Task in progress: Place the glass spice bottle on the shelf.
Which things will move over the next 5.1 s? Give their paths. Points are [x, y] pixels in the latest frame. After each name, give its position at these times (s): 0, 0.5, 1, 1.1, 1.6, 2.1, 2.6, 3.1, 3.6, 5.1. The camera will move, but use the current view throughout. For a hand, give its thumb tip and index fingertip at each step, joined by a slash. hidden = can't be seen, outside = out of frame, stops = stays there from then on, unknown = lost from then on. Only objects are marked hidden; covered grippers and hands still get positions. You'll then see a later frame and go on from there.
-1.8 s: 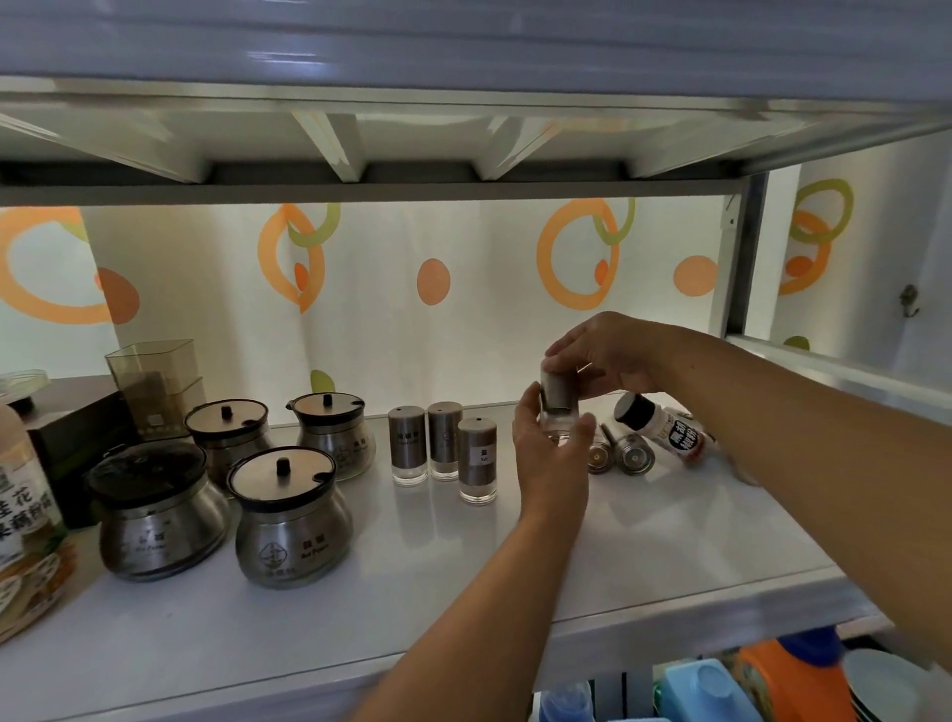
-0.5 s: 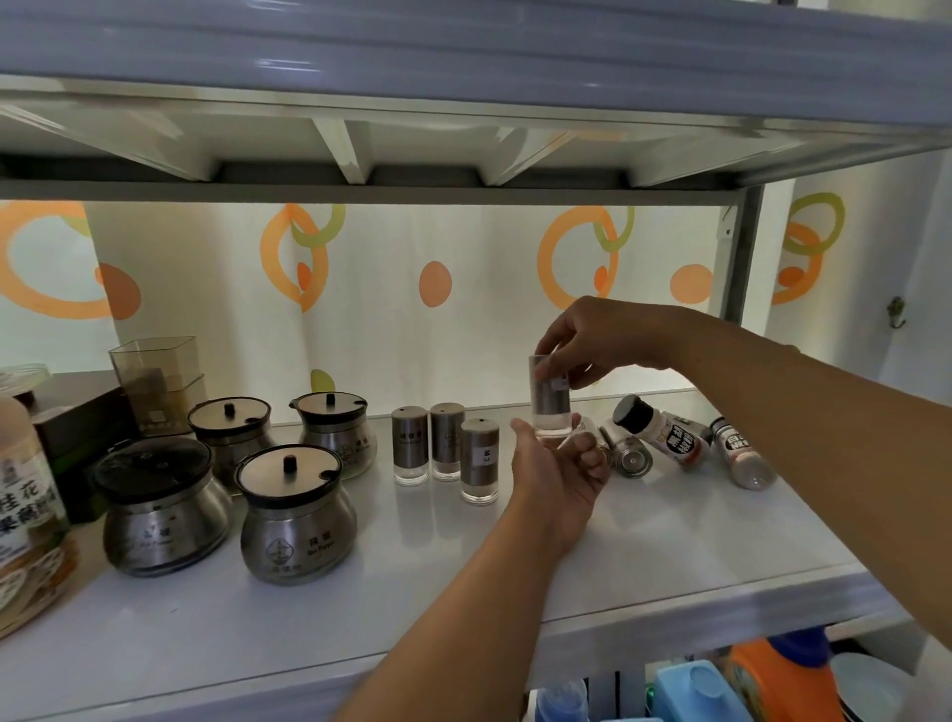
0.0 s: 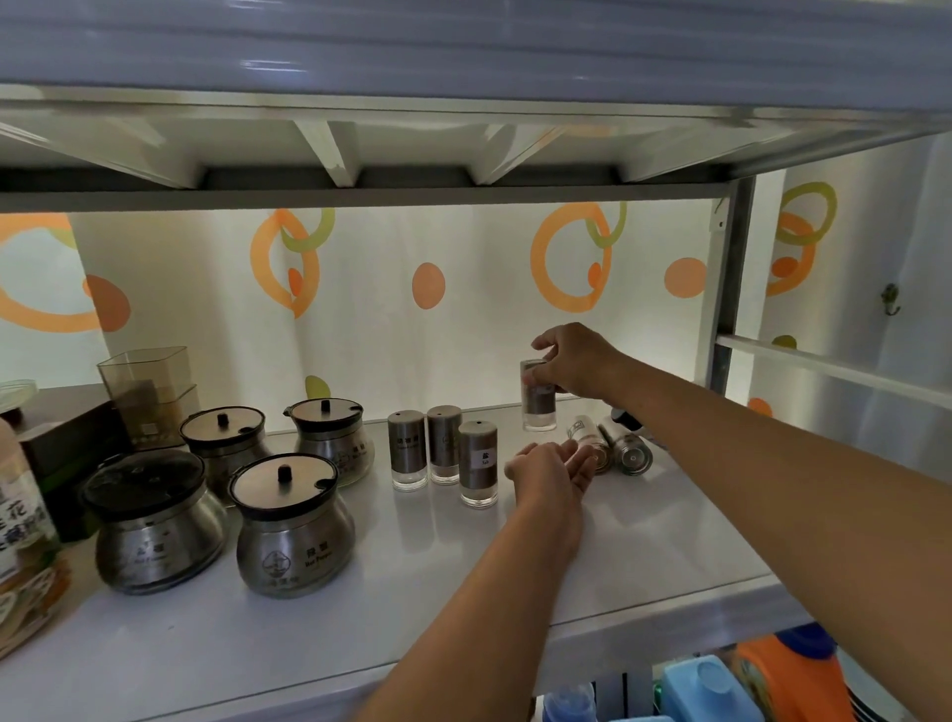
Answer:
steel-sleeved glass shaker with pale label: [538, 395] [519, 424] stops
steel-sleeved glass shaker with black label: [589, 445] [589, 445] [589, 445] [589, 445] [589, 442] [580, 438] [572, 435] [574, 429] [575, 421] hidden
black-capped pepper bottle with orange label: [626, 418] [626, 418] [626, 418] [626, 418] [626, 418] [626, 418] [626, 418] [626, 418] [626, 418] [728, 433]
left hand: [559, 468]/[552, 447] [543, 468]/[540, 433] [589, 440]/[577, 447] [586, 437]/[571, 447] [596, 430]/[570, 453] [592, 436]/[560, 450] [600, 443]/[557, 439] [600, 440]/[565, 440] [584, 441]/[548, 422] [651, 383]/[631, 357]
right hand: [520, 380]/[536, 349] [508, 414]/[509, 398] [563, 373]/[559, 376] [570, 385]/[560, 383] [576, 404]/[584, 412] [553, 411]/[580, 420] [546, 424]/[557, 411] [554, 400]/[564, 402] [557, 397]/[572, 397] [715, 380]/[695, 368]

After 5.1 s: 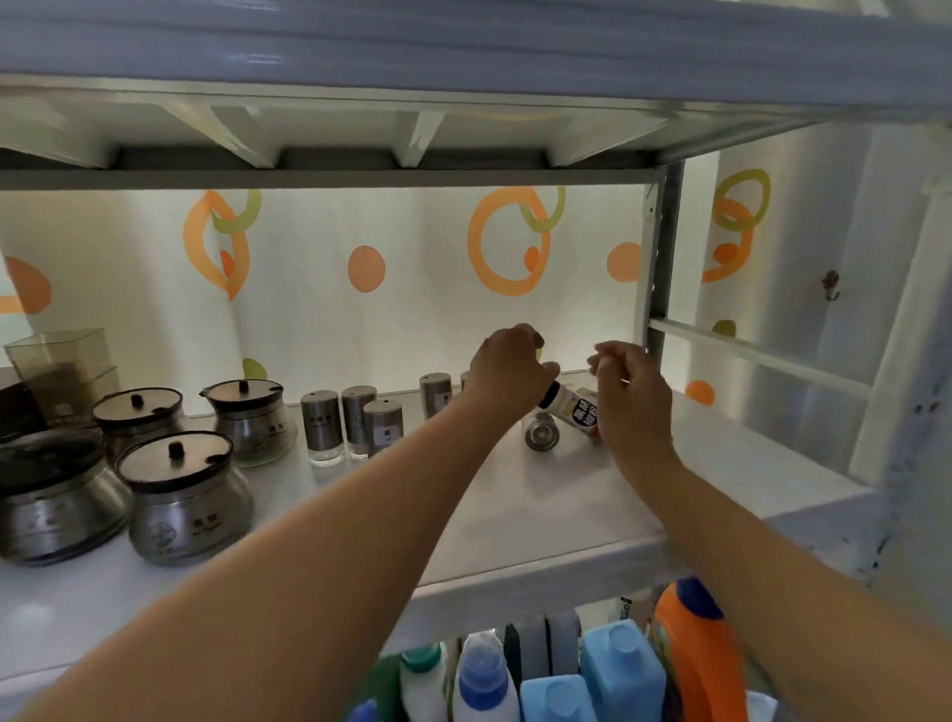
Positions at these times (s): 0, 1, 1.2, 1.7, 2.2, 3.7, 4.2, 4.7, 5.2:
steel-sleeved glass shaker: [541, 430] [541, 430] [541, 430] [541, 430] [541, 430] [510, 418] [509, 409] stops
left hand: [551, 363]/[538, 339] [554, 367]/[573, 344] [560, 369]/[583, 352] [576, 367]/[591, 352] [573, 367]/[588, 355] [494, 420]/[498, 421] [493, 414]/[500, 424] [494, 428]/[507, 428] [494, 440]/[500, 414]
right hand: [607, 360]/[593, 348] [563, 413]/[592, 354] [562, 412]/[596, 358] [575, 411]/[596, 370] [574, 404]/[591, 378] [516, 403]/[519, 418] [514, 423]/[528, 403] [511, 431]/[519, 407] [518, 425]/[526, 413]

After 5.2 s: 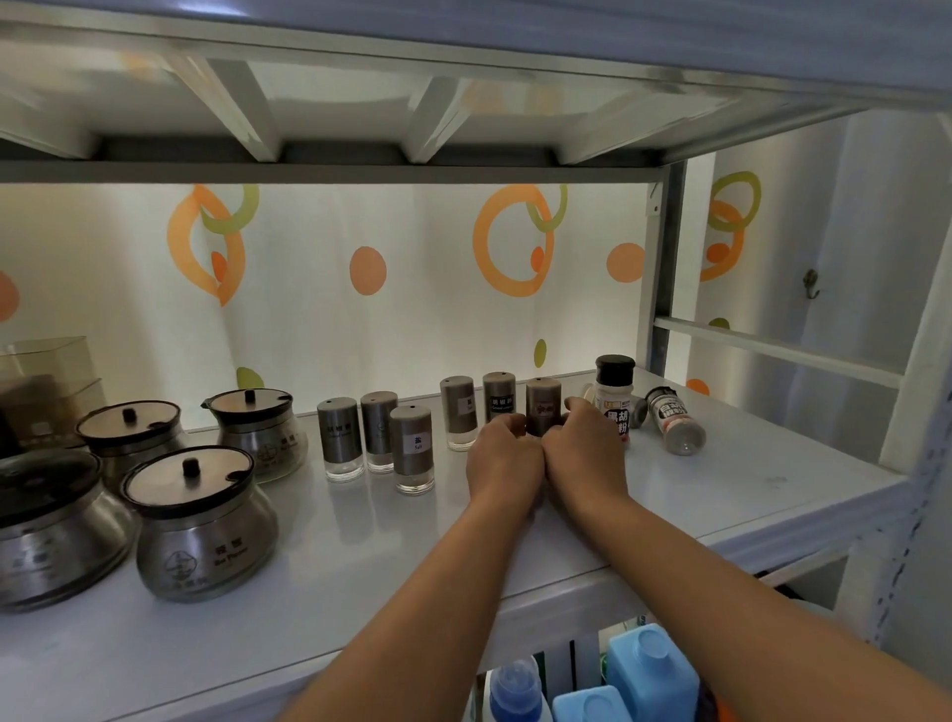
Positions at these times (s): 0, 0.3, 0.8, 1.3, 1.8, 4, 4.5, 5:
steel-sleeved glass shaker with dark label: [637, 409] [637, 409] [637, 409] [637, 409] [637, 409] [595, 388] [624, 393] [628, 399]
left hand: [528, 443]/[529, 416] [530, 442]/[525, 418] [527, 453]/[536, 424] [528, 447]/[534, 423] [544, 446]/[557, 423] unknown
right hand: [550, 427]/[555, 414] [562, 431]/[555, 424] [564, 432]/[561, 433] [546, 424]/[560, 394] [552, 435]/[544, 416] [599, 336]/[601, 358] [610, 372]/[614, 368] [615, 371]/[627, 372]

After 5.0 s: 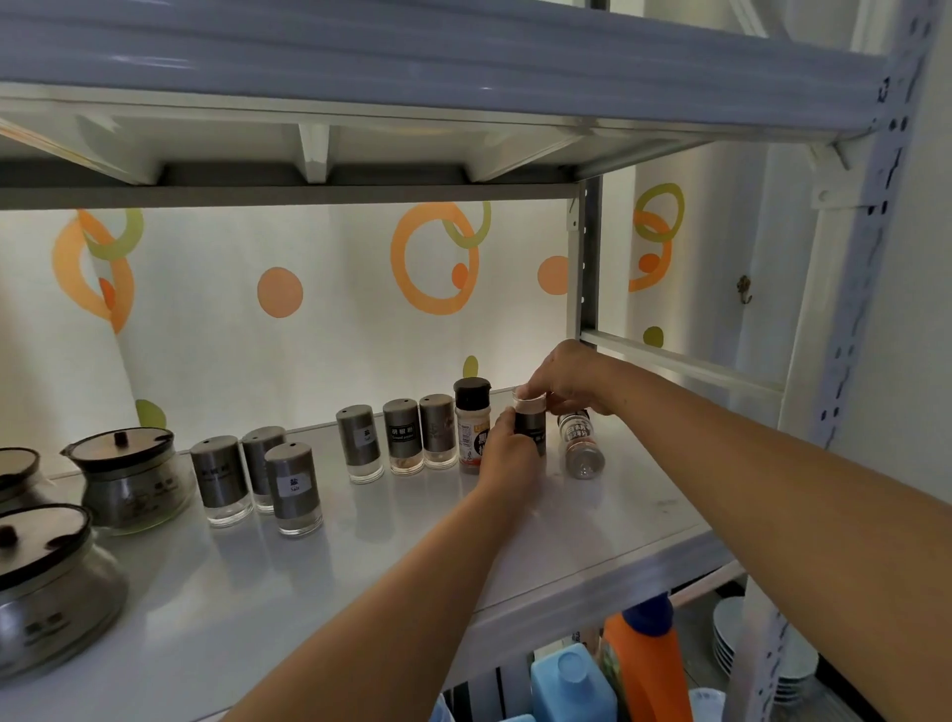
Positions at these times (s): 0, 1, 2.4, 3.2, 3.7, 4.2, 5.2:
steel-sleeved glass shaker with dark label: [531, 423] [548, 380] [527, 417] [518, 414] stops
black-capped white pepper bottle: [580, 444] [580, 444] [580, 444] [580, 444] [579, 443] [574, 445] [566, 414]
left hand: [522, 446]/[540, 408] [547, 384]/[516, 368] [538, 473]/[539, 420] [534, 477]/[534, 428] [560, 478]/[558, 427] [557, 474]/[559, 429] [542, 483]/[542, 426]
right hand: [518, 395]/[535, 393] [556, 365]/[555, 373] [521, 420]/[517, 381] [503, 396]/[516, 369] [577, 411]/[601, 424] [548, 432]/[577, 447] [553, 439]/[558, 412]

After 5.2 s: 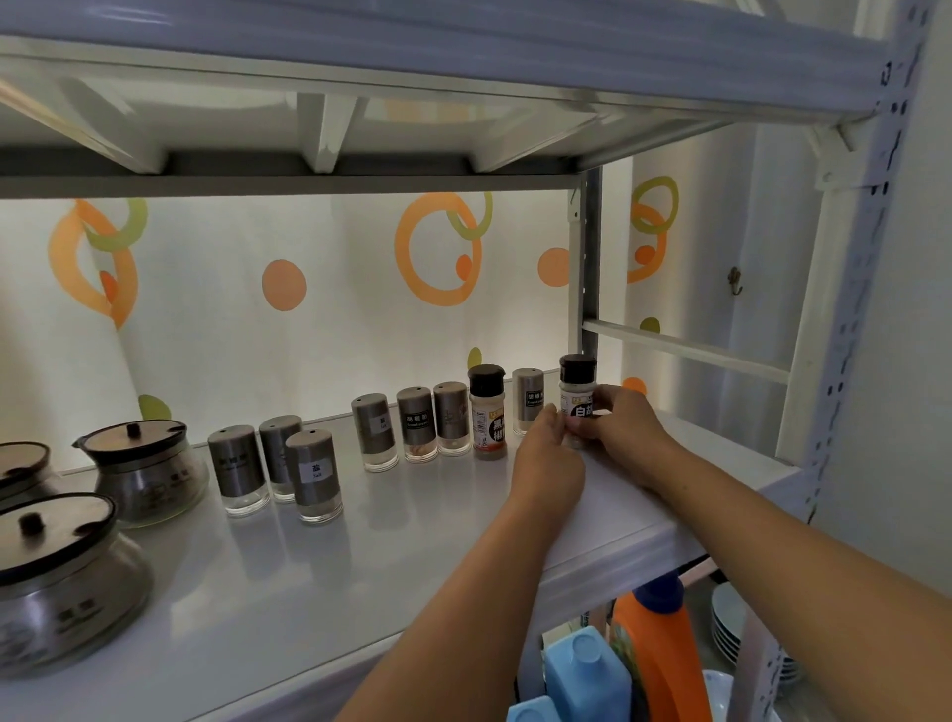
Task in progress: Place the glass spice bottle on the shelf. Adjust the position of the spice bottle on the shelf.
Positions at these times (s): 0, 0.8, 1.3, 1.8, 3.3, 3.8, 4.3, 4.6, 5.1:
black-capped white pepper bottle: [577, 399] [567, 392] [558, 386] stops
steel seasoning pot with silver lid: hidden [65, 576] [65, 576] [80, 568] [112, 547] stops

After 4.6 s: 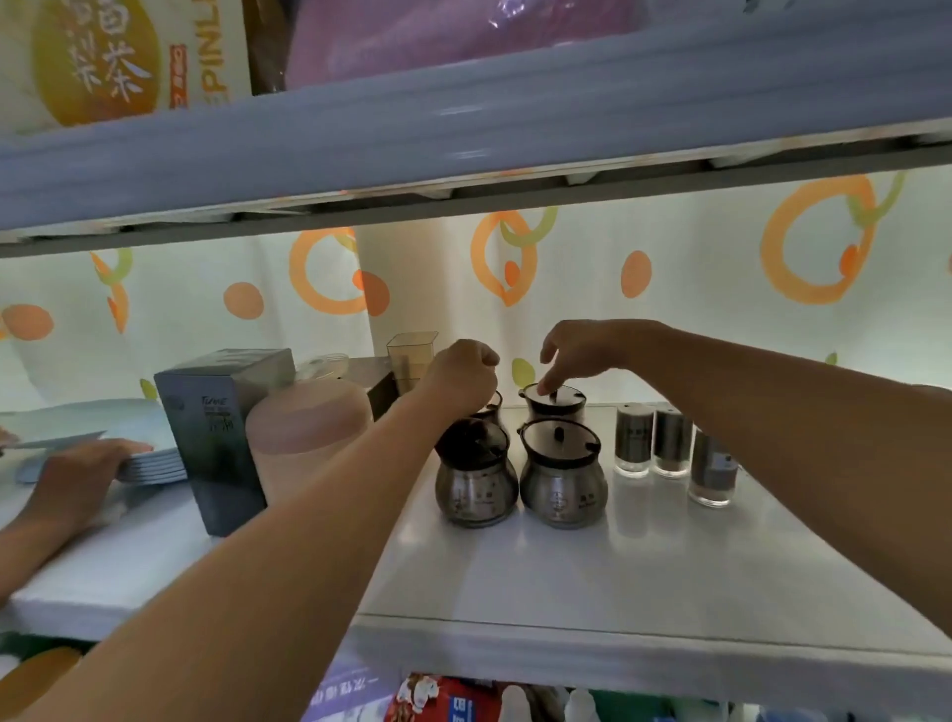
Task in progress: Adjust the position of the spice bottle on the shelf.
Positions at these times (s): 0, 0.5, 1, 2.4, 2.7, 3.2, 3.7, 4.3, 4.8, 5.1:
steel-sleeved glass shaker with dark lettering: [632, 439] [632, 439] [632, 439] [629, 459] [636, 472] [638, 489] stops
steel-sleeved glass shaker with white label: [712, 469] [712, 469] [712, 469] [712, 469] [712, 469] [712, 469] [712, 469] [718, 472] [704, 492] [695, 495]
left hand: [477, 380]/[498, 365] [478, 397]/[503, 380] [498, 379]/[530, 355] [625, 414]/[618, 401] [629, 426]/[623, 414] [638, 451]/[624, 406] [648, 393]/[651, 384] [683, 443]/[678, 424] [695, 439]/[685, 448] [691, 438]/[690, 442]
right hand: [536, 393]/[555, 373] [522, 411]/[547, 395] [528, 368]/[558, 359] [625, 437]/[636, 430] [631, 452]/[643, 441] [632, 460]/[639, 453] [693, 402]/[712, 396] [713, 453]/[726, 452] [698, 472]/[709, 470] [690, 474]/[700, 471]

